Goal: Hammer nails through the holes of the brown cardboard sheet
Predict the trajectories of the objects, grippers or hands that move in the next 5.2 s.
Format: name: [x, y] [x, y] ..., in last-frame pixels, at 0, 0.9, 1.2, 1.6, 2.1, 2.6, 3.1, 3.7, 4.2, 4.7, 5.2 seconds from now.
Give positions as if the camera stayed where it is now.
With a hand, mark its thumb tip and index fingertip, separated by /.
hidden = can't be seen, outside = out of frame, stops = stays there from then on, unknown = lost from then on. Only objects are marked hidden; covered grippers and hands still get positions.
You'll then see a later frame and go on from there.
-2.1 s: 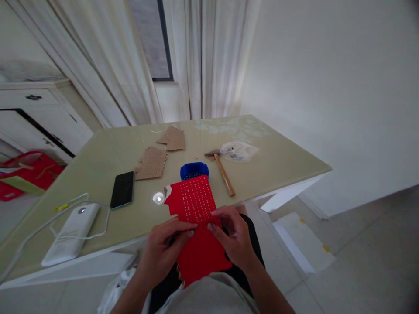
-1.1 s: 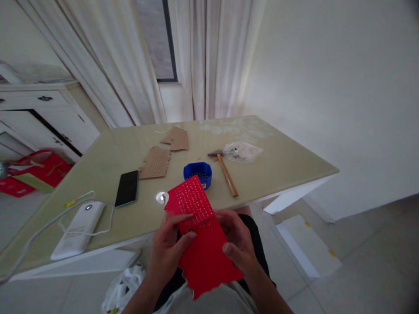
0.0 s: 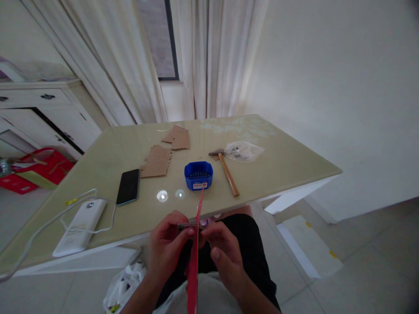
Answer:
perforated brown cardboard sheet with red back: [195, 249] [223, 191] [217, 157] [214, 138] [211, 153] [205, 155] [203, 159] [201, 160] [207, 150] stops
small blue plastic basket: [198, 175] [198, 175] [197, 168] [193, 161] [195, 163] [190, 159] stops
small torn perforated cardboard piece: [156, 161] [156, 161] [156, 161] [156, 161] [156, 161] [156, 161] [156, 161] [156, 161] [159, 152] [149, 150] [152, 147]
left hand: [194, 226]/[187, 230] [190, 192]/[178, 171] [198, 179]/[190, 155] [194, 177]/[185, 156] [195, 184]/[188, 157] [188, 158]/[189, 154] [185, 158]/[188, 159] [186, 161]/[191, 160] [170, 159]/[171, 163] [167, 160]/[167, 163] [172, 163]/[172, 165]
right hand: [212, 249]/[203, 236] [229, 179]/[226, 181] [221, 148]/[217, 152] [214, 130]/[213, 136] [211, 140]/[210, 144] [207, 146]/[207, 145] [200, 153]/[201, 154] [197, 156]/[200, 158] [206, 145]/[208, 147] stops

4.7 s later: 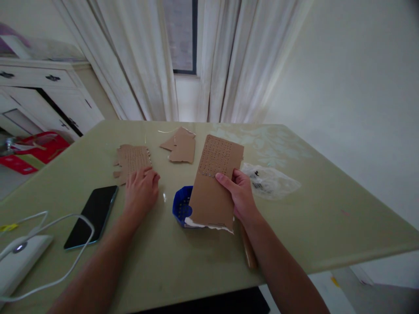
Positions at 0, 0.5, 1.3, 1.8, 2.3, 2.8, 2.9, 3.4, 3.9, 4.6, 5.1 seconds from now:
perforated brown cardboard sheet with red back: [215, 183] [214, 185] [207, 205] [204, 201] [201, 199] [199, 208] [199, 201] [212, 183] [213, 185] [206, 204] [208, 208]
metal nail: hidden hidden hidden [190, 195] [191, 199] [171, 188] [168, 187] [156, 180] [162, 184] stops
left hand: [158, 178]/[160, 179] [165, 182]/[165, 182] [184, 197]/[186, 198] [181, 199]/[186, 196] [182, 202]/[188, 202] [178, 220]/[179, 227] [178, 224]/[178, 234] [158, 179]/[158, 180] [162, 182]/[161, 183] [184, 200]/[188, 198] [184, 201]/[189, 202]
right hand: [216, 174]/[218, 171] [214, 175]/[215, 173] [206, 192]/[206, 187] [201, 195]/[203, 190] [195, 198]/[201, 197] [191, 206]/[200, 205] [190, 205]/[203, 207] [214, 175]/[217, 174] [214, 176]/[216, 176] [206, 196]/[206, 190] [207, 199]/[206, 192]

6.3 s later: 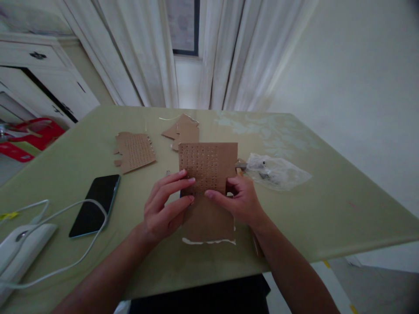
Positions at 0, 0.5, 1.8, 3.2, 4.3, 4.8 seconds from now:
perforated brown cardboard sheet with red back: [208, 192] [208, 195] [217, 181] [211, 202] [210, 191] [212, 188]
left hand: [187, 200]/[192, 201] [183, 198]/[188, 203] [162, 173]/[161, 177] [194, 196]/[197, 195] [194, 196]/[198, 194] [162, 168]/[162, 167]
right hand: [204, 193]/[209, 194] [202, 194]/[209, 197] [217, 174]/[219, 173] [215, 194]/[210, 185] [206, 194]/[208, 189] [212, 184]/[212, 184]

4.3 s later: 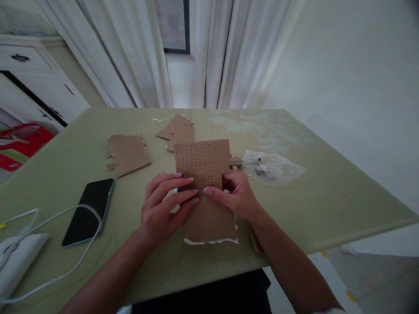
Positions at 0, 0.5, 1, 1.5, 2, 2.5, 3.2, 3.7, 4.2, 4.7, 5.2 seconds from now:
perforated brown cardboard sheet with red back: [206, 191] [207, 188] [210, 184] [209, 188] [205, 204] [199, 206] [202, 194] [201, 191] [208, 184] [205, 190] [202, 204]
metal nail: hidden [158, 169] [155, 178] hidden hidden hidden hidden hidden hidden hidden hidden
metal nail: hidden hidden hidden hidden hidden [199, 205] [197, 194] [172, 184] [156, 178] hidden hidden
left hand: [190, 196]/[193, 194] [156, 170]/[156, 169] [154, 176]/[153, 179] [167, 172]/[167, 168] [196, 201]/[200, 194] [195, 201]/[190, 204] [190, 197]/[195, 196] [164, 191]/[168, 194] [154, 175]/[154, 178] [171, 175]/[174, 173] unknown
right hand: [201, 194]/[204, 189] [207, 184]/[207, 183] [212, 177]/[213, 177] [211, 180]/[210, 177] [210, 194]/[206, 187] [200, 203]/[204, 196] [201, 193]/[203, 191] [204, 187]/[206, 190] [212, 176]/[212, 178] [211, 188]/[207, 178] [209, 197]/[205, 190]

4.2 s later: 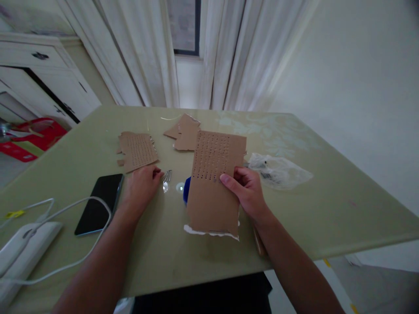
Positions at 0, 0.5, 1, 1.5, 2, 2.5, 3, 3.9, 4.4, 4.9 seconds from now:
perforated brown cardboard sheet with red back: [215, 184] [213, 189] [209, 203] [202, 206] [208, 188] [206, 186] [213, 177] [208, 189] [205, 202] [200, 201]
metal nail: hidden hidden hidden [207, 204] [203, 191] [177, 181] [163, 175] hidden hidden hidden
left hand: [161, 172]/[161, 175] [179, 173]/[181, 171] unknown
right hand: [220, 176]/[219, 178] [219, 187]/[215, 177] [217, 196]/[212, 189] [209, 201]/[215, 200] [212, 189]/[212, 184] [211, 187]/[212, 184] [223, 175]/[220, 170] [220, 185]/[216, 179] [218, 192]/[218, 186] [208, 196]/[214, 188]

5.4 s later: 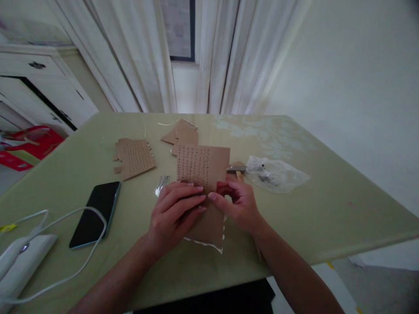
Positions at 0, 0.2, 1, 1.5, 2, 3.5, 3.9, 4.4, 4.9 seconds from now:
perforated brown cardboard sheet with red back: [202, 196] [199, 199] [212, 185] [200, 219] [198, 212] [216, 189] [213, 192] stops
metal nail: [185, 194] [178, 190] [159, 181] hidden hidden hidden hidden hidden hidden
left hand: [197, 204]/[202, 199] [183, 208]/[193, 211] [158, 177]/[158, 180] unknown
right hand: [206, 197]/[212, 192] [202, 201]/[209, 197] [225, 177]/[228, 174] [215, 198]/[214, 194] [208, 198]/[215, 197] [216, 175]/[220, 173] [210, 177]/[216, 176] [210, 180]/[214, 175] [210, 181]/[215, 174]

